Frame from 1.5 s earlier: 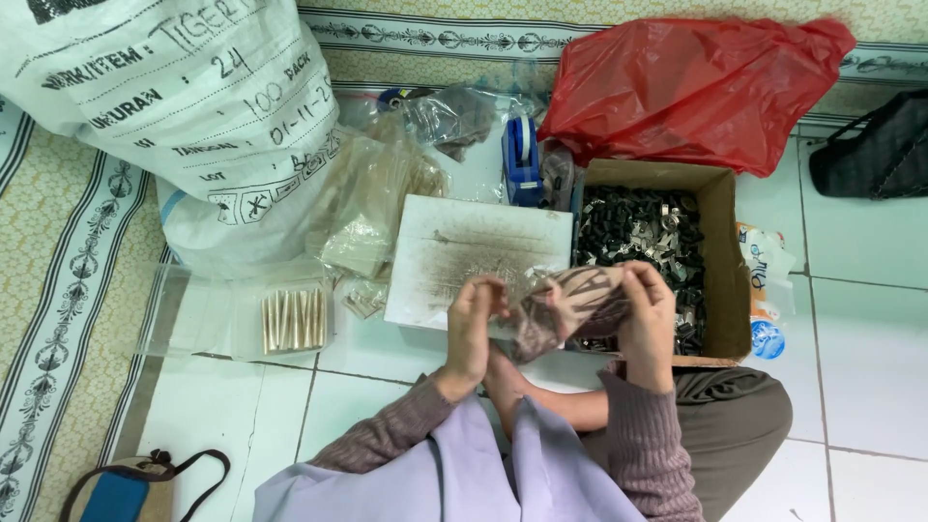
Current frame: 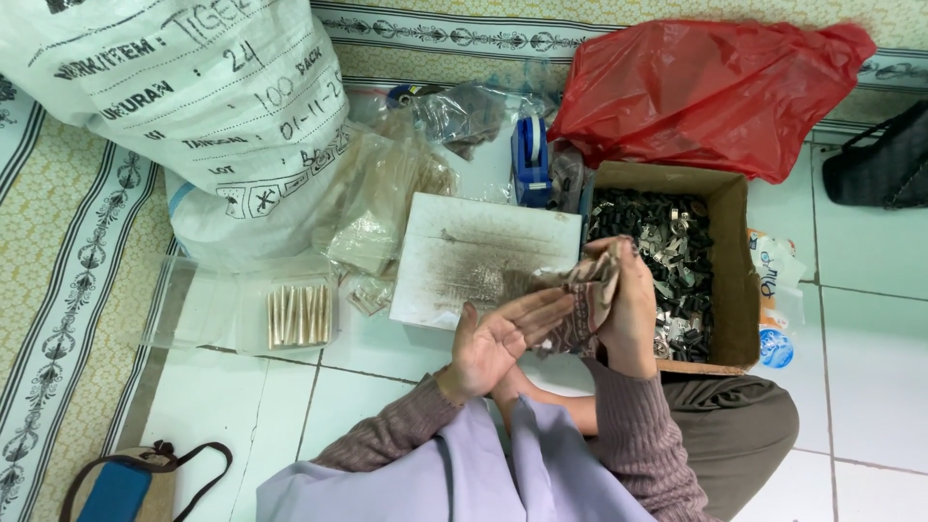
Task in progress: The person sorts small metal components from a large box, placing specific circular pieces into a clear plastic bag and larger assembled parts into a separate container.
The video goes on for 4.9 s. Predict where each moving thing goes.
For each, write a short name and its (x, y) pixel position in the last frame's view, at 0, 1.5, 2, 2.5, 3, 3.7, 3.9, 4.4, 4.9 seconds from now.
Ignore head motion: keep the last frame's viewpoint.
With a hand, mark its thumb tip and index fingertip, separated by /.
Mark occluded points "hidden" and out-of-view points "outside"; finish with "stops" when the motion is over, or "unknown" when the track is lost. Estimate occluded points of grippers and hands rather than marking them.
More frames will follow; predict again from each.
brown patterned cloth: (583, 302) (514, 314) (557, 327) (489, 274) (521, 289) (491, 312) (477, 291) (508, 296) (496, 319)
left hand: (457, 305)/(557, 293) (526, 315)/(526, 340) (556, 329)/(566, 340) (456, 285)/(463, 294) (492, 298)/(495, 265) (453, 276)/(481, 300) (433, 273)/(469, 258) (511, 296)/(488, 249) (455, 273)/(481, 273)
right hand: (626, 243)/(586, 256) (515, 306)/(509, 316) (564, 251)/(584, 294) (687, 248)/(613, 203) (616, 274)/(534, 247) (558, 292)/(491, 280) (597, 271)/(512, 256) (593, 277)/(515, 255) (589, 302)/(503, 285)

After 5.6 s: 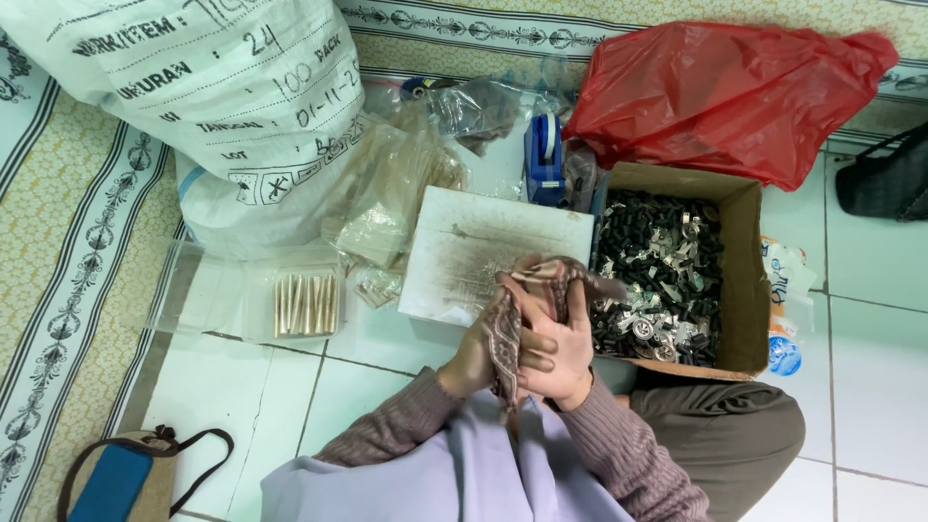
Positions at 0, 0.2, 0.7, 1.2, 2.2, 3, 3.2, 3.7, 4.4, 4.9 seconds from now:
brown patterned cloth: (528, 302) (535, 303) (512, 302) (480, 319) (539, 283) (516, 318) (528, 316) (518, 304) (547, 272) (544, 254)
left hand: (511, 288)/(535, 273) (508, 288)/(533, 297) (500, 287)/(499, 287) (477, 252)/(488, 290) (507, 311)/(521, 255) (485, 274)/(512, 307) (499, 279)/(528, 309) (461, 281)/(486, 285) (518, 296)/(534, 240) (514, 272)/(526, 233)
right hand: (574, 282)/(500, 271) (555, 305)/(519, 311) (538, 328)/(478, 309) (546, 339)/(468, 312) (621, 288)/(521, 286) (529, 302)/(535, 299) (559, 278)/(558, 308) (561, 298)/(554, 263) (563, 277)/(546, 266) (539, 262)/(535, 228)

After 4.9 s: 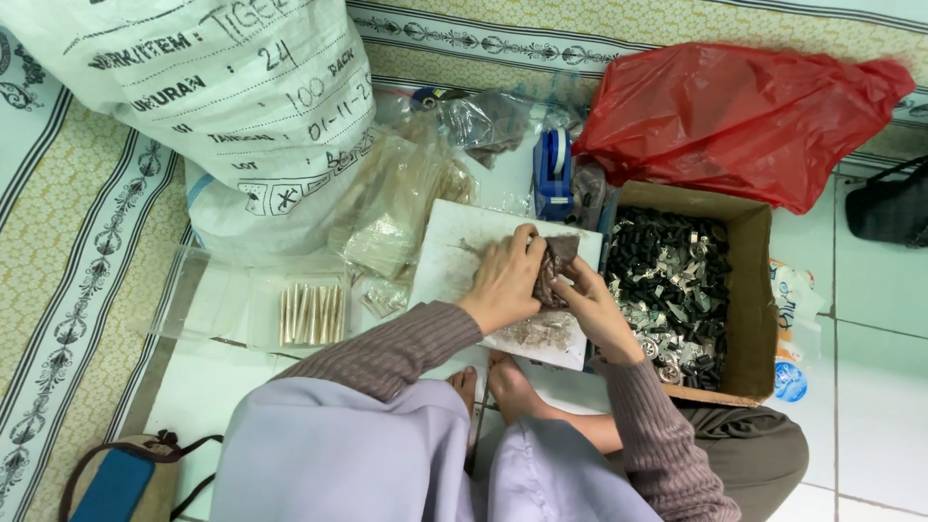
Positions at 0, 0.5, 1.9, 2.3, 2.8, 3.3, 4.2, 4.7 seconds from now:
brown patterned cloth: (555, 268) (525, 241) (502, 183) stops
left hand: (527, 287)/(541, 248) (510, 261)/(512, 246) (606, 357)/(620, 342) (617, 342)/(614, 295) (605, 368)/(614, 340) (625, 350)/(634, 319) (613, 365)/(625, 357) (613, 345)/(623, 311)
right hand: (553, 279)/(549, 244) (527, 258)/(522, 239) (625, 352)/(672, 311) (680, 327)/(702, 315) (636, 332)/(632, 339) (716, 339)/(722, 332) (684, 326)/(687, 326) (654, 356)/(673, 330)

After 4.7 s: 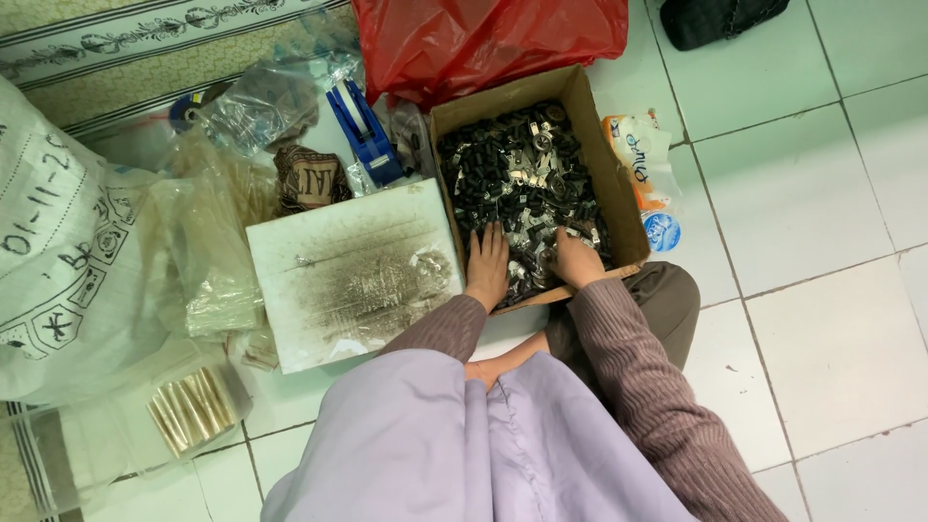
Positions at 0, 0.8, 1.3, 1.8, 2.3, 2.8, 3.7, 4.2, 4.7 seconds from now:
round silver metal piece: hidden hidden hidden hidden (524, 237) (528, 236) (500, 223) (398, 231) (393, 235)
left hand: (511, 276)/(505, 238) (512, 281)/(521, 274) (494, 269)/(499, 250) (517, 266)/(524, 243) (526, 233)/(523, 225) (525, 232)/(523, 229) (499, 233)/(495, 220) (391, 241)/(394, 239) (393, 271)/(384, 246)
right hand: (552, 267)/(559, 232) (541, 270)/(537, 260) (536, 266)/(555, 263) (545, 251)/(554, 252) (543, 242)/(543, 253) (546, 237)/(537, 223) (507, 229)/(503, 220) (411, 236)/(402, 234) (414, 242)/(397, 235)

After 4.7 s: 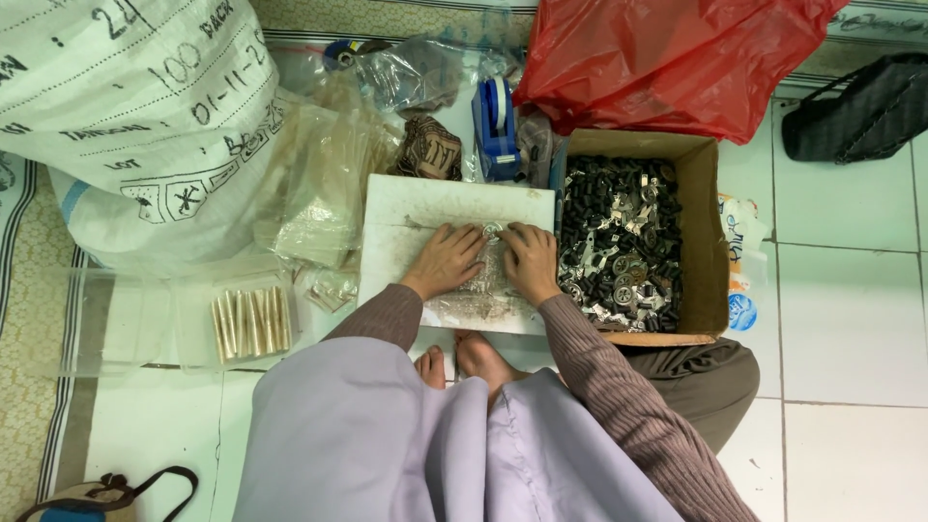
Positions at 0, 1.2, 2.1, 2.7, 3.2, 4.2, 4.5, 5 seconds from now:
round silver metal piece: hidden hidden (593, 277) (601, 274) (605, 268) (491, 221) stops
left hand: (485, 264)/(486, 239) (602, 313)/(611, 271) (571, 289)/(569, 288) (600, 278)/(599, 273) (603, 264)/(601, 259) (486, 259)/(486, 227) stops
right hand: (510, 245)/(498, 233) (599, 292)/(628, 264) (597, 290)/(602, 265) (604, 274)/(604, 270) (613, 269)/(613, 265) (495, 233)/(492, 223) (496, 245)/(491, 231) (497, 249)/(490, 232)

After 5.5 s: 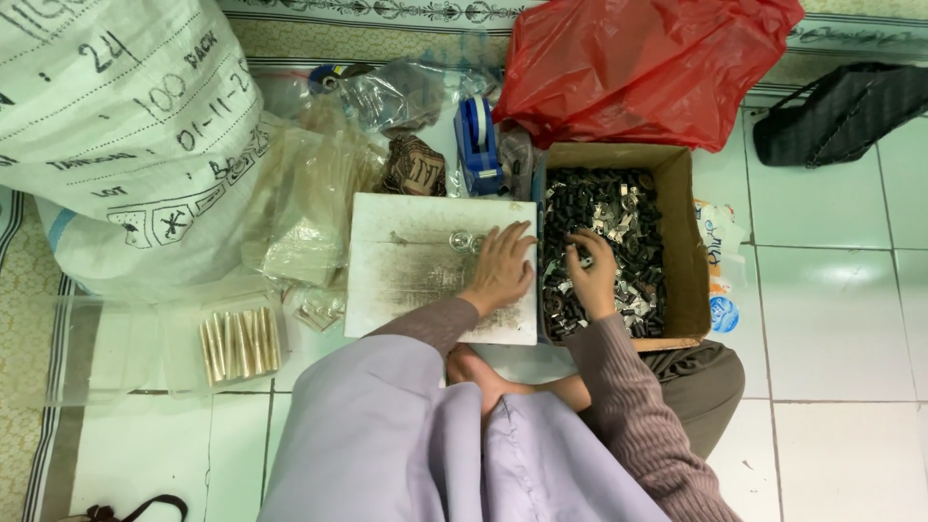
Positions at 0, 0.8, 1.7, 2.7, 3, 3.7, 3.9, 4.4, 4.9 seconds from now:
round silver metal piece: hidden hidden hidden (593, 281) (594, 282) (511, 243) (500, 241) (483, 243) hidden
left hand: (529, 263)/(536, 240) (553, 323)/(580, 294) (559, 304)/(565, 291) (590, 290)/(590, 272) (590, 286)/(593, 281) (492, 264)/(494, 238) (474, 275)/(479, 240) (476, 281)/(470, 241) (519, 261)/(524, 232)
right hand: (569, 248)/(568, 237) (580, 311)/(594, 273) (592, 301)/(596, 280) (597, 290)/(600, 280) (598, 289)/(600, 281) (519, 247)/(513, 244) (510, 243)/(504, 240) (489, 261)/(482, 254) (554, 252)/(547, 239)

